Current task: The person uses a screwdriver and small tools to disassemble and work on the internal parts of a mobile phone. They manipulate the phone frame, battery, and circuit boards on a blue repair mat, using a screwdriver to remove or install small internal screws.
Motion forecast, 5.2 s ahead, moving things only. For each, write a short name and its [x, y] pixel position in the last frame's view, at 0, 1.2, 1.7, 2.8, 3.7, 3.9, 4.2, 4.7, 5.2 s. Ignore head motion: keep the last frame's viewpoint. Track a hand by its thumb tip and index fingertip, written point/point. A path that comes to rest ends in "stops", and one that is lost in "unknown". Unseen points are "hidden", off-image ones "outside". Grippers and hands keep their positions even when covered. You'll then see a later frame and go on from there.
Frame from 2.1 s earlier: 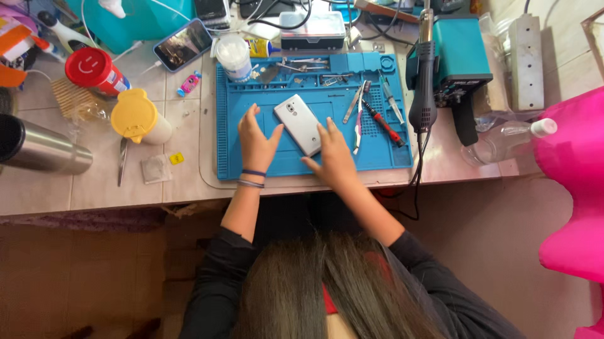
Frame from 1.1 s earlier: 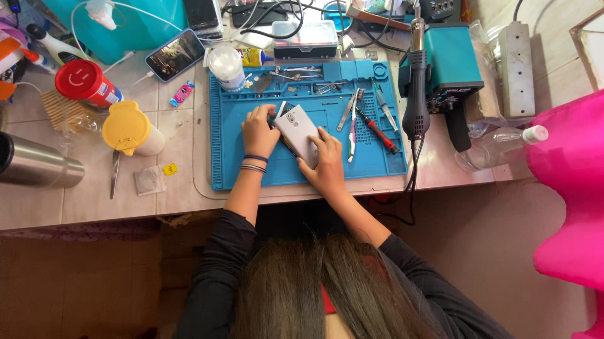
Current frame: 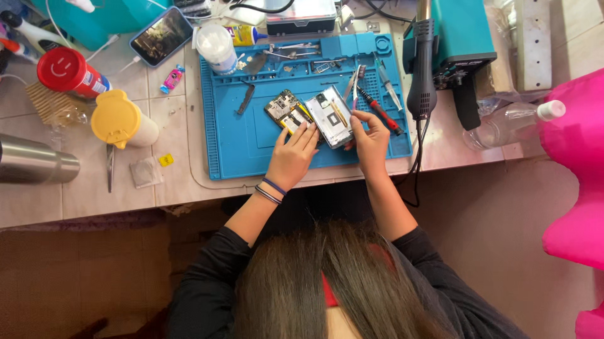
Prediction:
silver phone back cover: [332, 117] [326, 105] stops
red and black screwdriver: [380, 112] [380, 112] [380, 112] [344, 90] [320, 80] [319, 80] [309, 87] [297, 90] [297, 87]
left hand: [318, 149]/[319, 132] [293, 156]/[272, 126] [287, 151]/[268, 125] [283, 150]/[283, 138] [302, 140]/[298, 118] [302, 140]/[299, 119] [302, 140]/[299, 119] [306, 96]/[292, 69] [312, 90]/[310, 67]
right hand: [352, 117]/[355, 109] [293, 159]/[295, 135] [304, 157]/[304, 139] [350, 84]/[352, 84] [311, 87]/[312, 78] [310, 87]/[310, 80] [301, 92]/[300, 89] [292, 96]/[291, 97] [298, 95]/[290, 81]

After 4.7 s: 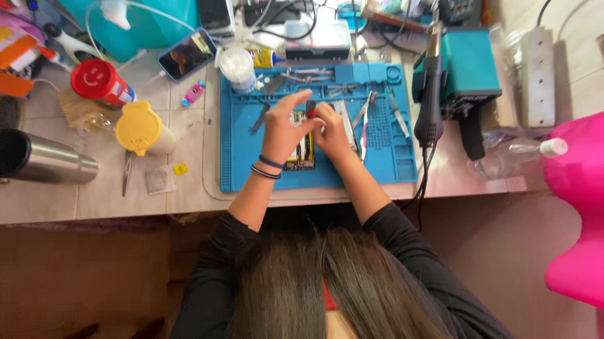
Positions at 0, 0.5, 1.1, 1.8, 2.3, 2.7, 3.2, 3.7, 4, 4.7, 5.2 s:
red and black screwdriver: [311, 111] [310, 108] [313, 97] [315, 100] [312, 99] [312, 98] [315, 97] [315, 98] [317, 99] [315, 106] [314, 105]
left hand: [319, 117]/[308, 91] [325, 111]/[324, 91] [321, 99]/[314, 88] [323, 103]/[315, 94] [322, 104]/[314, 93] [316, 102]/[321, 85] [320, 106]/[313, 87] [323, 108]/[311, 93] [321, 105]/[314, 94] [326, 115]/[315, 101] [326, 109]/[314, 97]
right hand: [306, 116]/[305, 117] [311, 116]/[304, 102] [307, 113]/[314, 99] [312, 109]/[319, 109] [307, 112]/[313, 100] [314, 108]/[308, 101] [317, 106]/[312, 99] [314, 110]/[313, 106] [305, 114]/[307, 99] [313, 115]/[321, 97] [304, 116]/[308, 103]

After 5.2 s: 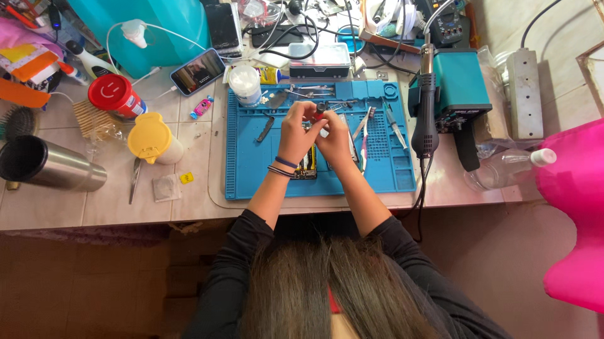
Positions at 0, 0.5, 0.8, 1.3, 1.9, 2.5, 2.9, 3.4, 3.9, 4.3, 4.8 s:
red and black screwdriver: [317, 116] [312, 114] [315, 112] [315, 109] [318, 114] [313, 112] [311, 111] [314, 108] [314, 110] [304, 114] [306, 115]
left hand: [328, 120]/[317, 108] [321, 116]/[316, 105] [323, 117]/[313, 101] [320, 111]/[319, 97] [327, 118]/[326, 107] [328, 114]/[314, 105] [319, 113]/[319, 104] [321, 110]/[319, 96] [325, 113]/[330, 101] [314, 117]/[304, 94] [315, 121]/[309, 98]
right hand: [307, 127]/[311, 114] [308, 125]/[312, 104] [308, 120]/[310, 114] [313, 121]/[307, 110] [312, 126]/[310, 116] [312, 123]/[309, 106] [310, 123]/[306, 118] [312, 122]/[308, 114] [329, 125]/[331, 107] [393, 131]/[392, 108] [383, 130]/[386, 117]

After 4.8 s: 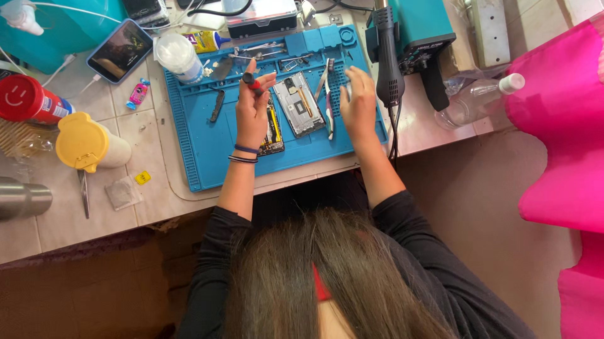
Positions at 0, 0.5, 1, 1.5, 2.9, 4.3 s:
red and black screwdriver: [255, 86] [264, 85] [262, 73] [264, 73] [272, 81] [288, 75]
small syringe: [348, 89] [342, 100] stops
left hand: [266, 91]/[253, 65] [275, 88]/[272, 67] [270, 87]/[272, 69] [271, 94]/[272, 87] [278, 98]/[275, 93] [247, 94]/[248, 90]
right hand: [345, 86]/[346, 71] [280, 96]/[288, 72] [264, 78]/[264, 71] [268, 79]/[258, 59] [264, 94]/[262, 76] [283, 87]/[279, 70]

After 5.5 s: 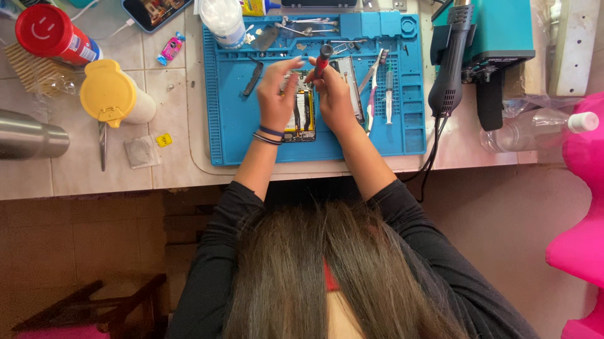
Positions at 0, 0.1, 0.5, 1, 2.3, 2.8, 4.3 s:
left hand: [292, 69]/[295, 64] [310, 78]/[312, 55] [320, 66]/[330, 55] [328, 70]/[324, 62] [314, 69]/[309, 65] [313, 74]/[311, 73] [323, 78]/[326, 65]
right hand: [319, 79]/[311, 60] [319, 77]/[316, 54] [323, 78]/[316, 73] [321, 78]/[312, 64] [305, 64]/[317, 58] [302, 73]/[310, 51] [327, 76]/[312, 51]

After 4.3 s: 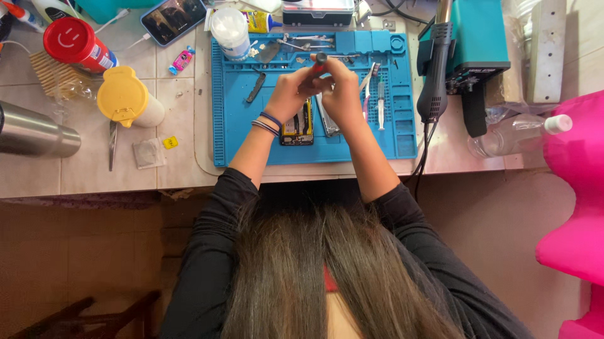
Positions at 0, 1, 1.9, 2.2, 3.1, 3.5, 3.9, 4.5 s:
red and black screwdriver: [316, 70] [330, 68] [332, 65] [332, 70] [328, 74] [317, 75] [311, 78] [319, 72]
left hand: [320, 85]/[323, 74] [324, 86]/[312, 84] [327, 92]/[316, 85] [331, 94]/[321, 87] [322, 90]/[320, 86] [318, 89]/[320, 83] [318, 86]/[314, 83] [321, 88]/[321, 79]
right hand: [324, 82]/[311, 58] [309, 70]/[322, 68] [311, 74]/[320, 63] [313, 74]/[319, 64] [309, 80]/[318, 70] [308, 80]/[309, 55] [302, 83]/[307, 75] [306, 78]/[312, 68]

